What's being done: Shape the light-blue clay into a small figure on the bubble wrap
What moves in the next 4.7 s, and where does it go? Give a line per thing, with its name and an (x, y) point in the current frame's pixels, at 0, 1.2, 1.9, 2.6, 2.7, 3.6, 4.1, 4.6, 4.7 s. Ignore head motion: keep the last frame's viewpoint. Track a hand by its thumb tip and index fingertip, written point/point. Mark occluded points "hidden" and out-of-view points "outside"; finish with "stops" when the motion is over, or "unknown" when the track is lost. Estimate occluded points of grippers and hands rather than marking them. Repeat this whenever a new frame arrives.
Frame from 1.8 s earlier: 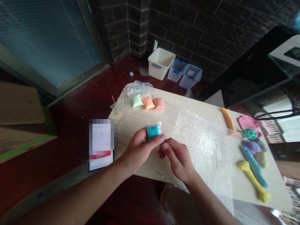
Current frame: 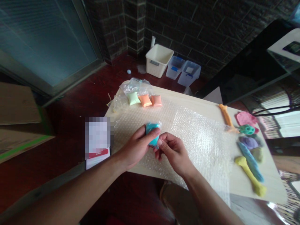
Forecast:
light-blue clay packet: (153, 133) (153, 133) (152, 130) (154, 132) (154, 132) (169, 137) (169, 140) (169, 140) (169, 138)
left hand: (162, 129)/(158, 136) (161, 133)/(155, 137) (159, 129)/(154, 130) (160, 128)/(155, 133) (159, 127)/(155, 132) (165, 139)/(162, 134) (165, 139)/(163, 134) (164, 139)/(161, 135) (164, 136)/(161, 131)
right hand: (159, 140)/(158, 146) (154, 151)/(157, 151) (161, 143)/(160, 144) (159, 145)/(162, 145) (160, 143)/(163, 144) (165, 145)/(165, 131) (163, 146)/(161, 137) (163, 145)/(161, 135) (163, 142)/(167, 128)

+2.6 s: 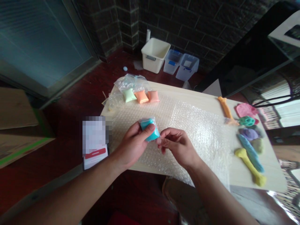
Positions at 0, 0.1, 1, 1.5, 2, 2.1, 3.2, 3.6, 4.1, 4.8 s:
light-blue clay packet: (150, 129) (150, 129) (166, 133) (166, 135) (166, 136) (166, 133) (146, 153) (156, 139) (151, 136) (150, 134)
left hand: (156, 124)/(152, 129) (155, 123)/(152, 128) (162, 135)/(159, 130) (162, 135)/(160, 130) (161, 135)/(158, 131) (161, 132)/(158, 126) (158, 128)/(157, 140) (161, 131)/(164, 131) (165, 140)/(161, 137) (163, 140)/(156, 136)
right hand: (156, 141)/(160, 141) (157, 139)/(161, 140) (162, 141)/(161, 127) (161, 142)/(158, 133) (160, 141)/(157, 131) (160, 139)/(164, 124) (160, 146)/(155, 147) (166, 140)/(167, 141) (165, 139)/(167, 140) (161, 143)/(163, 145)

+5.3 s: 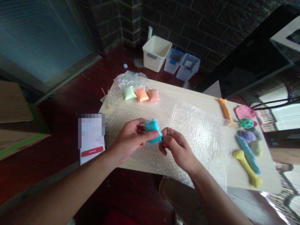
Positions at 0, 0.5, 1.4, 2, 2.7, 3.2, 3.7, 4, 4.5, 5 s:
light-blue clay packet: (153, 131) (156, 133) (158, 133) (153, 135) (154, 136) (154, 129) (161, 124) (161, 124) (159, 127) (158, 131)
left hand: (161, 133)/(152, 130) (164, 140)/(156, 137) (164, 137)/(160, 136) (162, 132)/(158, 131) (164, 138)/(158, 135) (157, 125)/(155, 128) (160, 138)/(160, 139) (162, 138)/(159, 129) (160, 138)/(153, 122) (154, 140)/(153, 128)
right hand: (162, 134)/(164, 142) (163, 139)/(163, 141) (161, 137)/(164, 142) (158, 139)/(160, 143) (161, 134)/(162, 139) (153, 146)/(156, 146) (159, 142)/(166, 147) (161, 138)/(168, 146) (155, 141)/(157, 143) (152, 142)/(156, 149)

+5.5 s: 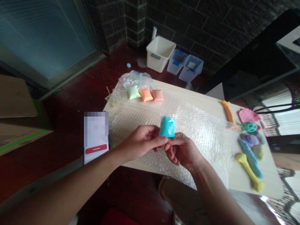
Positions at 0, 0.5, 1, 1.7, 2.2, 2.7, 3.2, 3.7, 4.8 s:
light-blue clay packet: (167, 127) (142, 117) (146, 120) (150, 120) (145, 119) (151, 129) (154, 127) (162, 132) (179, 134)
left hand: (171, 140)/(167, 142) (161, 126)/(155, 120) (166, 127)/(158, 125) (172, 130)/(157, 131) (167, 123)/(151, 131) (161, 115)/(155, 129) (166, 121)/(160, 130) (173, 129)/(173, 134) (166, 125)/(170, 127)
right hand: (166, 140)/(166, 150) (175, 130)/(170, 138) (173, 128)/(168, 136) (170, 129)/(167, 138) (170, 130)/(167, 138) (166, 131)/(157, 146) (153, 141)/(150, 157) (155, 144)/(154, 148) (164, 136)/(171, 141)

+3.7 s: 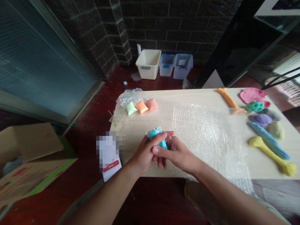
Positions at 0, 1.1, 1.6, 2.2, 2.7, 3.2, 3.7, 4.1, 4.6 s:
light-blue clay packet: (158, 138) (174, 136) (173, 135) (167, 136) (162, 136) (152, 130) (162, 124) stops
left hand: (166, 133)/(171, 136) (160, 131)/(167, 131) (161, 132)/(168, 133) (160, 130)/(167, 134) (171, 139)/(170, 139) (154, 123)/(155, 129) (163, 133)/(163, 139) (161, 135)/(161, 142) (155, 133)/(156, 140)
right hand: (152, 150)/(155, 154) (158, 141)/(169, 144) (157, 142)/(167, 144) (154, 150)/(163, 145) (153, 153)/(161, 149) (158, 140)/(161, 142) (164, 134)/(166, 139) stops

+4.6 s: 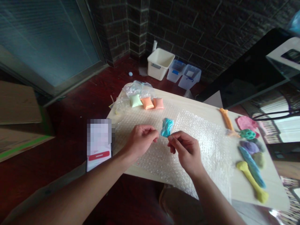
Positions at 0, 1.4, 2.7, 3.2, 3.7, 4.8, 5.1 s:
light-blue clay packet: (167, 128) (165, 128) (164, 135) (171, 135) (200, 168) (184, 147) (165, 128)
left hand: (158, 133)/(157, 141) (167, 131)/(163, 132) (174, 147)/(166, 140) (175, 149)/(172, 146) (200, 187)/(188, 182) (179, 141)/(177, 146) (172, 139)/(172, 127)
right hand: (169, 136)/(169, 144) (169, 142)/(169, 145) (166, 148)/(165, 152) (175, 148)/(177, 149) (201, 189)/(204, 190) (195, 170)/(187, 172) (180, 139)/(176, 136)

